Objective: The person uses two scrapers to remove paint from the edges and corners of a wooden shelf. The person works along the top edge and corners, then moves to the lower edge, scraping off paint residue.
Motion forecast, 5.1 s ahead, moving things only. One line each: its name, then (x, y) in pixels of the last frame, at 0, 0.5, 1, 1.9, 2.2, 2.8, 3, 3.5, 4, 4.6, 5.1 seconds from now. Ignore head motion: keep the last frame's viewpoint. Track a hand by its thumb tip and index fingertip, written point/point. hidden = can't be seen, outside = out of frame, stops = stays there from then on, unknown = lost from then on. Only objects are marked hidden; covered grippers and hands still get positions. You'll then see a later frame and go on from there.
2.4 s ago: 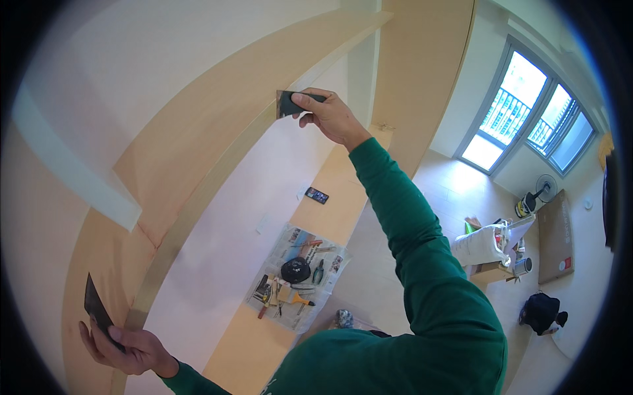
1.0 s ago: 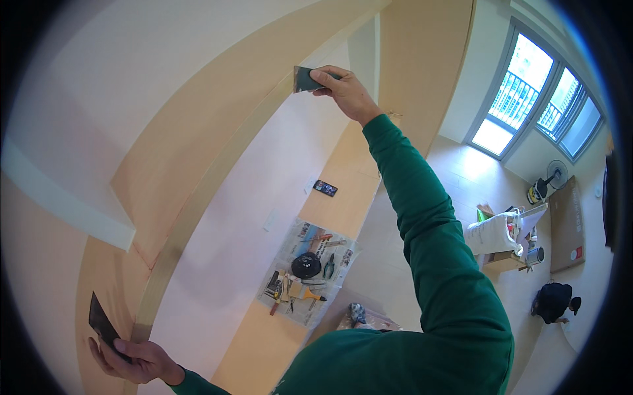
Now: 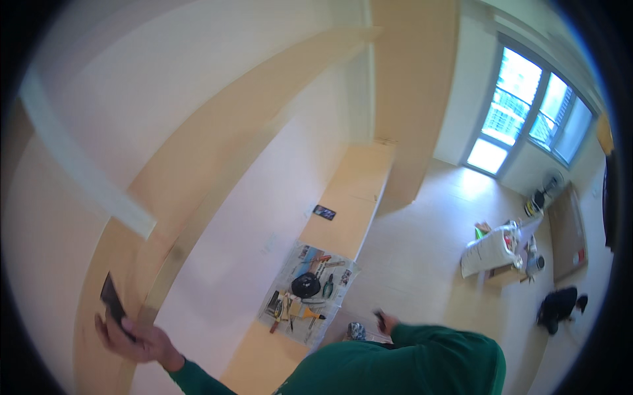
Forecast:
wide dark scraper blade: (114, 303) (169, 343) (307, 366) (300, 363) (305, 362) (329, 339) (374, 323) (474, 283) (400, 294) (483, 256) (507, 251)
narrow dark scraper blade: (380, 317) (415, 296) (341, 356) (413, 394) outside outside outside (506, 377) (389, 387) (486, 282) (506, 261)
left hand: (119, 321)/(105, 310) (168, 355)/(158, 340) (295, 366)/(302, 361) (289, 362)/(296, 356) (294, 362)/(299, 355) (321, 335)/(325, 334) (369, 318)/(372, 318) (477, 280)/(473, 280) (403, 287)/(401, 291) (482, 250)/(483, 253) (507, 247)/(508, 249)
right hand: (379, 309)/(376, 312) (418, 297)/(417, 301) (353, 362)/(342, 354) outside outside outside outside (501, 382)/(497, 383) outside (487, 284)/(481, 284) (507, 263)/(501, 263)

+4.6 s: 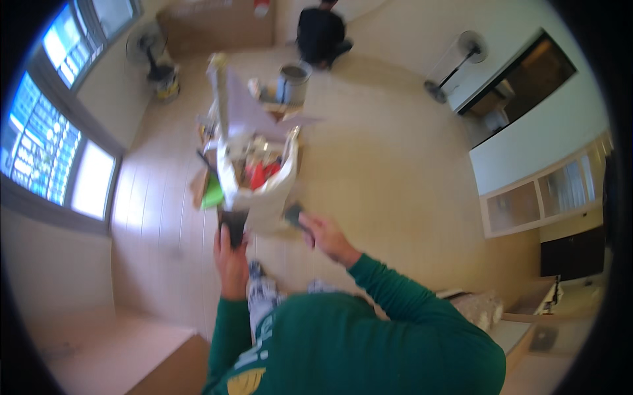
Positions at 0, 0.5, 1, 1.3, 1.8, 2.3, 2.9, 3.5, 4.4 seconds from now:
wide dark scraper blade: (233, 224) (220, 160) (261, 168) (251, 160) (258, 162) (263, 163) (256, 174) stops
narrow dark scraper blade: (296, 216) (244, 163) (270, 155) (274, 139) (270, 153) (283, 148) (278, 160) hidden hidden
left hand: (222, 231)/(225, 221) (212, 164)/(217, 156) (253, 162)/(256, 162) (257, 168)/(254, 165) (272, 155)/(267, 152) (257, 163)/(262, 168) (250, 176)/(256, 182) (262, 176)/(257, 170) (261, 179)/(260, 178)
right hand: (302, 216)/(300, 228) (249, 160)/(248, 175) (272, 150)/(280, 163) (275, 141)/(277, 147) (277, 156)/(271, 154) (285, 150)/(282, 151) (281, 157)/(284, 163) (275, 171)/(269, 169) (271, 170)/(272, 170)

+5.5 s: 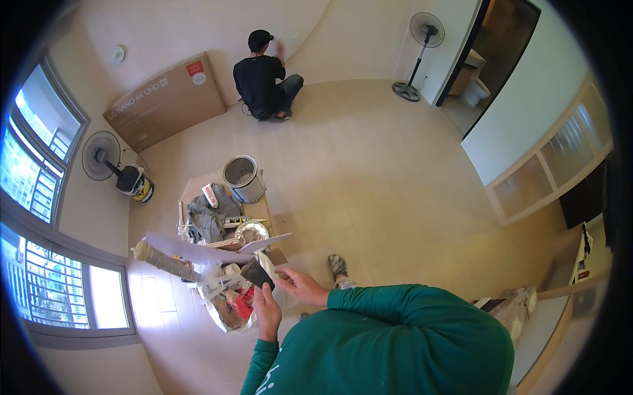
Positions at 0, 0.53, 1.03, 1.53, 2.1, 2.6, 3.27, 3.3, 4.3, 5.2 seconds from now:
wide dark scraper blade: (257, 275) (300, 165) (335, 135) (306, 139) (312, 105) (302, 104) (276, 148) (275, 148) (251, 148) (255, 200)
left hand: (267, 284)/(270, 279) (311, 180)/(311, 178) (329, 139)/(334, 147) (302, 138)/(309, 144) (307, 103)/(314, 110) (299, 104)/(307, 111) (276, 148)/(284, 150) (275, 149)/(282, 151) (250, 149)/(257, 149) (269, 197)/(271, 197)
right hand: (276, 280)/(277, 270) (329, 173)/(324, 179) (342, 170)/(342, 176) (357, 180)/(359, 183) (351, 88)/(355, 97) (306, 47)/(305, 48) (331, 179)/(331, 182) (329, 177)/(330, 179) (303, 174)/(304, 178) (270, 185)/(269, 193)

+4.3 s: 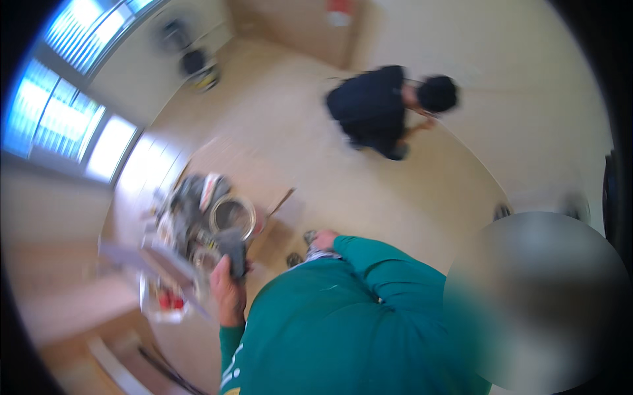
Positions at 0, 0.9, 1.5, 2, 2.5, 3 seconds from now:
wide dark scraper blade: (231, 251) (204, 289) (194, 298) (174, 301) (168, 296) (162, 290)
narrow dark scraper blade: hidden hidden (212, 314) (193, 281) (194, 280) (184, 292)
left hand: (225, 258)/(240, 254) (213, 304)/(220, 298) (195, 310)/(202, 304) (177, 308)/(179, 300) (187, 291)/(183, 282) (172, 300)/(164, 290)
right hand: (315, 243)/(316, 243) (224, 296)/(224, 291) (208, 308)/(209, 300) (201, 290)/(202, 283) (200, 288)/(193, 277) (186, 289)/(193, 294)

